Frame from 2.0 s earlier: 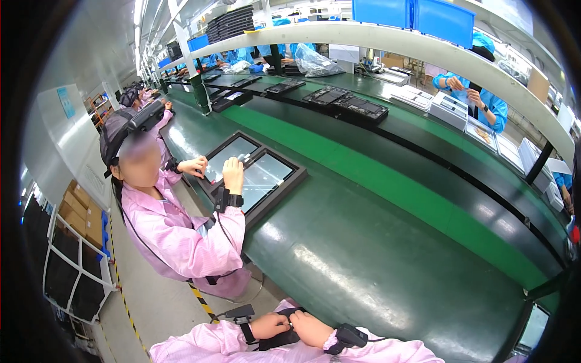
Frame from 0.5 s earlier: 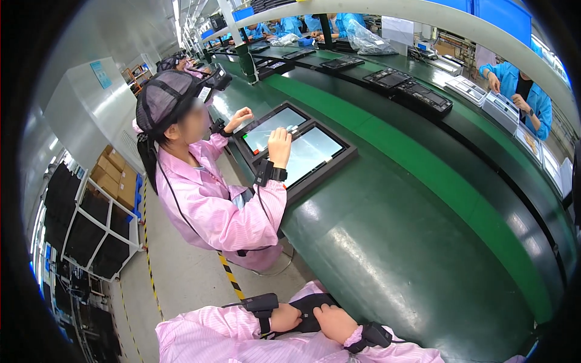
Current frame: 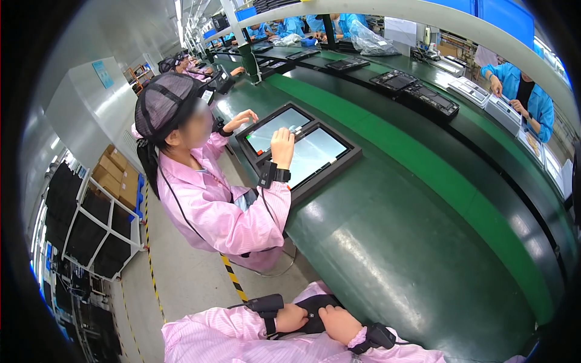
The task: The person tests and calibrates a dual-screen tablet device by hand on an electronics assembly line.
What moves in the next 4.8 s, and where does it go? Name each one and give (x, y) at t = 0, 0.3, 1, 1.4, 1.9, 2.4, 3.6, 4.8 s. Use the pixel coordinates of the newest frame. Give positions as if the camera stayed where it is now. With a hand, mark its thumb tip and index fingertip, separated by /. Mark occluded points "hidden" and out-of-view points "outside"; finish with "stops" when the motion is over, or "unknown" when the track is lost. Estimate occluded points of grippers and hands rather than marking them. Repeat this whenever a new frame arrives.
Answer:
left hand: (308, 321)/(302, 318) (310, 316)/(305, 315) (303, 313)/(296, 317) (307, 313)/(297, 313) (314, 313)/(304, 317) (299, 316)/(286, 316) (339, 311)/(344, 309) (332, 320)/(336, 318)
right hand: (326, 321)/(325, 316) (327, 320)/(326, 315) (324, 321)/(322, 314) (327, 320)/(324, 312) (325, 320)/(322, 311) (322, 323)/(318, 316) (461, 330)/(461, 331) (456, 337)/(456, 338)

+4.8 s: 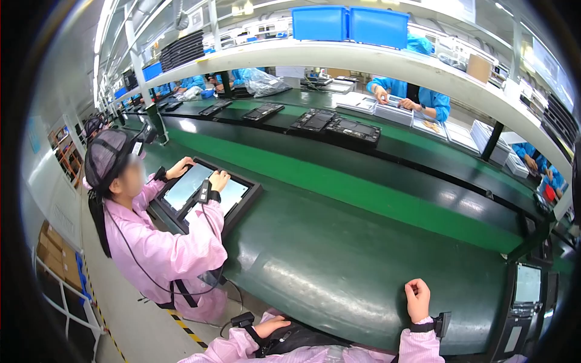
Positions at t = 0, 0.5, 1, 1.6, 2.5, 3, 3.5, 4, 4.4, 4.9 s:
left hand: (289, 322)/(294, 321) (291, 330)/(287, 316) (383, 264)/(383, 260) (383, 260)/(383, 256) (377, 269)/(377, 265) (375, 268)/(375, 264) unknown
right hand: (407, 286)/(408, 287) (403, 284)/(404, 285) (396, 281)/(398, 282) (383, 264)/(386, 264) (377, 271)/(381, 272) (375, 271)/(380, 271) (373, 263)/(377, 264) (370, 262)/(374, 262) (366, 265)/(370, 265) (360, 270)/(364, 270)

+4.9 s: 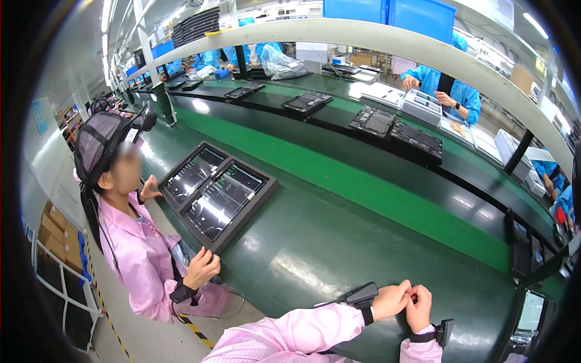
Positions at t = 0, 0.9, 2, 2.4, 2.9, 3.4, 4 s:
black foam tray holding two tablet screens: (527, 247) (527, 247) (524, 242) (521, 240) (499, 240) (447, 270) (418, 287)
left hand: (407, 295)/(408, 290) (403, 296)/(403, 289) (422, 304)/(422, 301) (428, 304)/(428, 300) (428, 298)/(428, 296) (359, 249)/(350, 223) (334, 264)/(335, 227)
right hand: (406, 297)/(410, 297) (402, 296)/(407, 295) (501, 261)/(509, 258) (500, 257)/(506, 256) (460, 264)/(471, 261) (352, 322)/(357, 317) (446, 302)/(457, 287)

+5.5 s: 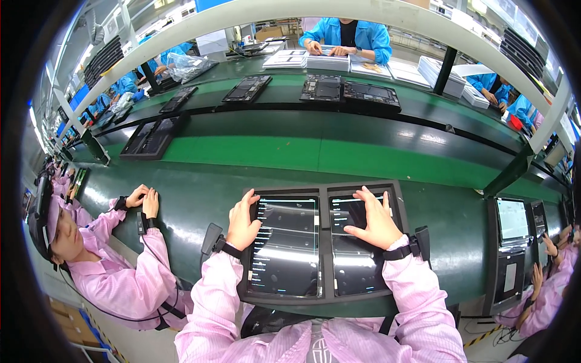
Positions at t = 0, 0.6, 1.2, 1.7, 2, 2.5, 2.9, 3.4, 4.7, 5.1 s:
left hand: (255, 222)/(251, 190) (253, 218)/(255, 189) (257, 252)/(246, 215) (253, 284)/(246, 240) (252, 277)/(244, 236) (256, 231)/(250, 197) (254, 250)/(238, 211) (251, 280)/(238, 239) (260, 237)/(252, 204) (260, 276)/(247, 242)

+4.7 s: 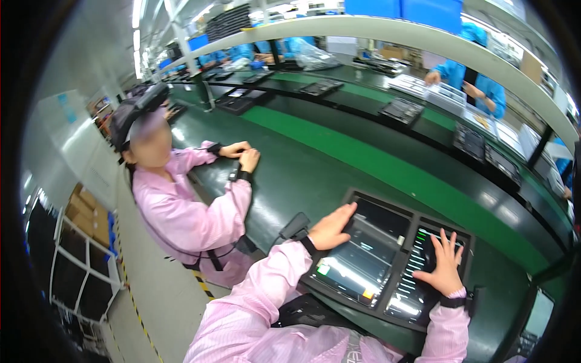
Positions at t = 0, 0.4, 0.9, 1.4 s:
left hand: (345, 237)/(352, 205) (327, 271)/(333, 236) (318, 272)/(327, 235) (324, 260)/(331, 226)
right hand: (412, 279)/(433, 237) (402, 299)/(418, 247) (396, 304)/(401, 254) (409, 282)/(429, 240)

